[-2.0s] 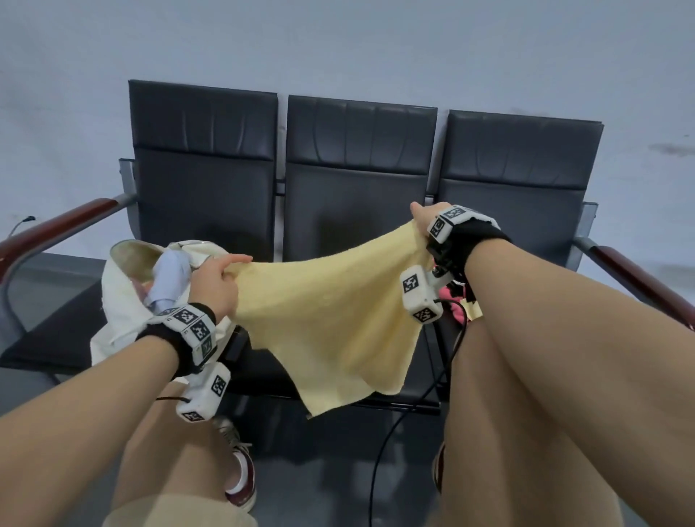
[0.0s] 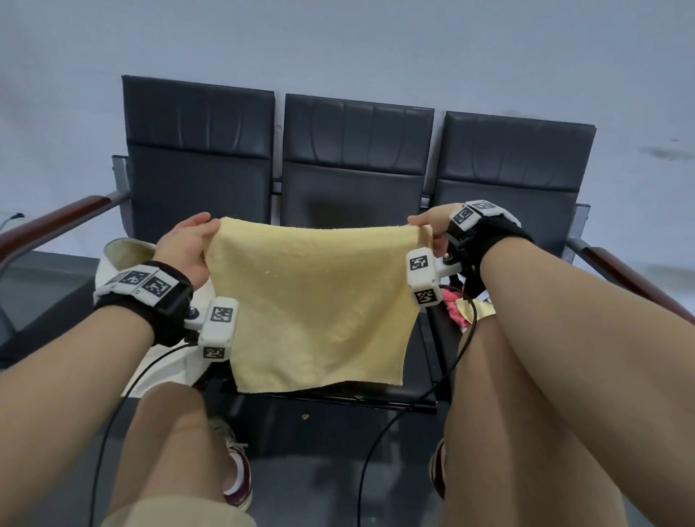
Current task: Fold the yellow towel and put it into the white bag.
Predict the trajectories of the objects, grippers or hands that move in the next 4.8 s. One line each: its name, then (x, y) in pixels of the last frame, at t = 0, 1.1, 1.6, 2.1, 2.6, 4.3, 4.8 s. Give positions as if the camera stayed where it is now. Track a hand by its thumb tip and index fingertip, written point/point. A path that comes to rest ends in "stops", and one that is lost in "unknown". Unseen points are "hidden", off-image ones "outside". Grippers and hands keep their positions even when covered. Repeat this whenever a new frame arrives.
yellow towel: (315, 304) (320, 286) (316, 236) (326, 250) (329, 329) (302, 329) (325, 314)
left hand: (220, 225)/(211, 215) (227, 211)/(229, 204) (245, 177)/(253, 178) (258, 247)/(267, 242) (262, 351)/(259, 357) (267, 338)/(275, 333) (316, 334)/(324, 324)
right hand: (406, 224)/(419, 231) (421, 209)/(418, 215) (401, 182)/(395, 182) (397, 236)/(392, 243) (383, 371)/(382, 376) unknown

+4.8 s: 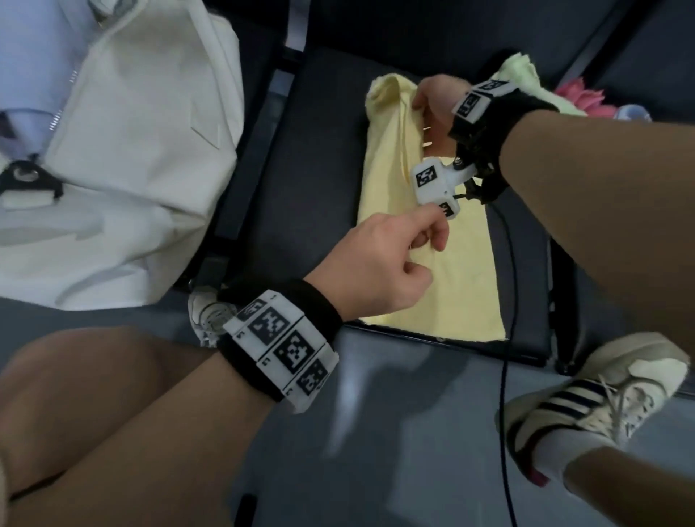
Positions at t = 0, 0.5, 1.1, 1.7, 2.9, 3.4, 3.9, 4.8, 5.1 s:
yellow towel: (418, 201) (442, 216) (449, 224) (440, 227) (444, 229) (440, 229) stops
left hand: (414, 264)/(436, 247) (479, 307)/(495, 280) (420, 329)/(430, 300) (383, 314)/(398, 297) (385, 296)/(405, 303) (399, 303)/(413, 294) (396, 299)/(403, 292) (403, 303)/(401, 299) (391, 297)/(407, 288)
right hand: (416, 110)/(411, 118) (492, 170)/(485, 173) (438, 315)/(447, 299) (435, 311)/(423, 301) (437, 334)/(438, 325) (440, 313)/(426, 305) (439, 298)/(433, 293) (436, 313)/(429, 305) (433, 300)/(424, 294)

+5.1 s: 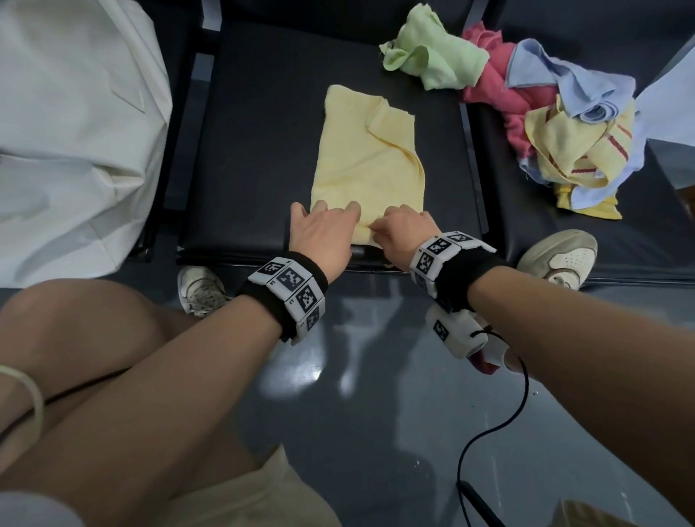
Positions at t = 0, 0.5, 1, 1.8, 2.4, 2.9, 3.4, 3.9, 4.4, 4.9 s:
yellow towel: (367, 167) (369, 170) (370, 168) (368, 182) (370, 182) (368, 185) (369, 187) (368, 191) stops
left hand: (336, 232)/(350, 222) (346, 219)/(355, 223) (356, 241)/(350, 228) (348, 229)/(353, 227) (348, 242)/(358, 230) (351, 239)/(354, 225) (347, 249)/(359, 225) (351, 240)/(355, 224) (348, 250)/(357, 225) (355, 237)/(356, 226)
right hand: (375, 230)/(368, 229) (373, 230)/(381, 237) (373, 238)/(373, 231) (366, 246)/(371, 234) (368, 242)/(374, 232) (369, 247)/(372, 228) (370, 238)/(362, 229) (371, 255)/(374, 227) (372, 242)/(366, 227) (372, 249)/(377, 225)

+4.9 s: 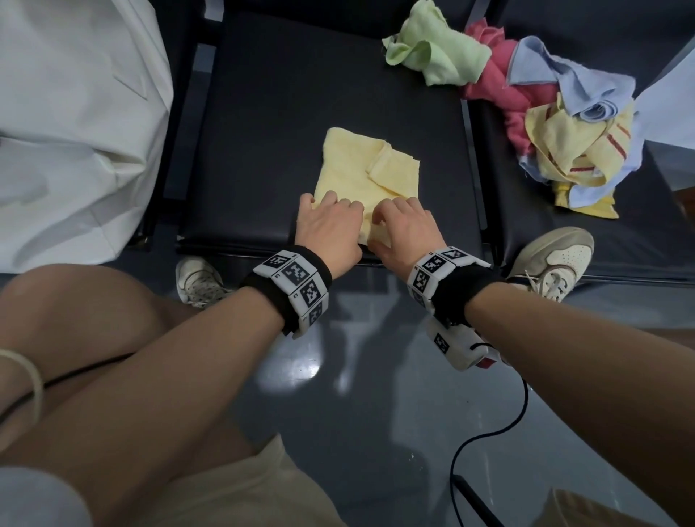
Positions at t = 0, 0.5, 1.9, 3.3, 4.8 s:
yellow towel: (368, 187) (369, 194) (363, 210) (363, 210) (365, 219)
left hand: (355, 230)/(356, 218) (351, 239)/(358, 215) (340, 227)/(345, 213) (343, 233)/(345, 198) (350, 226)/(343, 208)
right hand: (372, 242)/(377, 218) (371, 240)/(370, 222) (372, 247)/(383, 219) (376, 230)/(376, 209) (375, 233)/(386, 207)

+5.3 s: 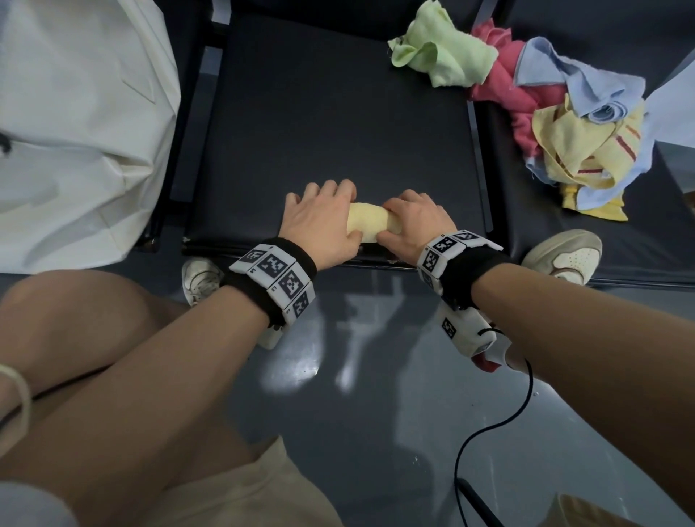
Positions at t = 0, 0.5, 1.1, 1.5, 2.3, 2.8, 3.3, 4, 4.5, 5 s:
yellow towel: (368, 222) (367, 218) (360, 225) (360, 210) outside outside outside outside (75, 10) (55, 34)
left hand: (360, 234)/(349, 201) (356, 228)/(348, 203) (349, 253)/(342, 207) (337, 229)/(337, 189) outside outside outside (56, 60)/outside (39, 13)/(69, 61) outside
right hand: (378, 233)/(381, 211) (385, 232)/(386, 205) (360, 261)/(380, 211) (380, 223)/(383, 192) unknown

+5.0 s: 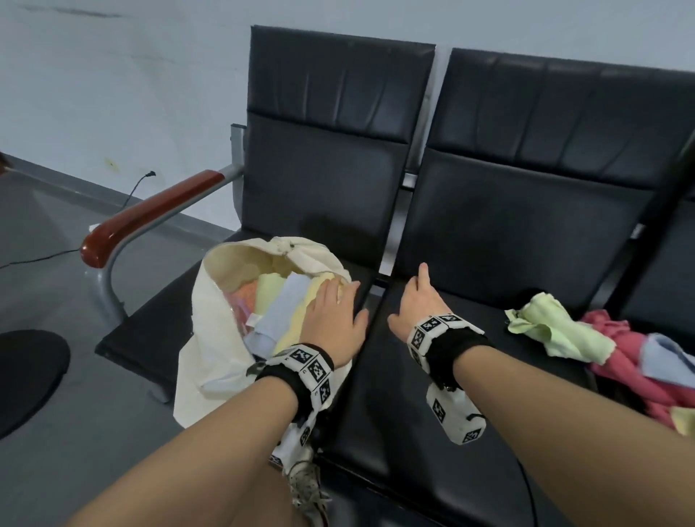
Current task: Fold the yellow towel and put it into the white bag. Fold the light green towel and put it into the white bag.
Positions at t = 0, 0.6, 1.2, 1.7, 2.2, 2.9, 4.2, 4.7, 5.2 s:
yellow towel: (304, 312) (314, 300) stops
light green towel: (558, 329) (558, 329) (558, 329) (539, 340) (517, 354) (595, 321) (620, 462) (607, 410) (520, 399)
left hand: (366, 306)/(357, 279) (500, 378)/(496, 335) (495, 381)/(494, 347) (490, 383)/(488, 347) (510, 374)/(497, 335) (594, 267)/(587, 277) (626, 303)/(634, 263) (646, 439)/(621, 416) (623, 269)/(554, 296)
right hand: (390, 307)/(423, 276) (541, 378)/(568, 351) (540, 365)/(554, 317) (560, 371)/(560, 352) (558, 363)/(551, 362) outside/(683, 343) outside outside (690, 340)/(694, 354)

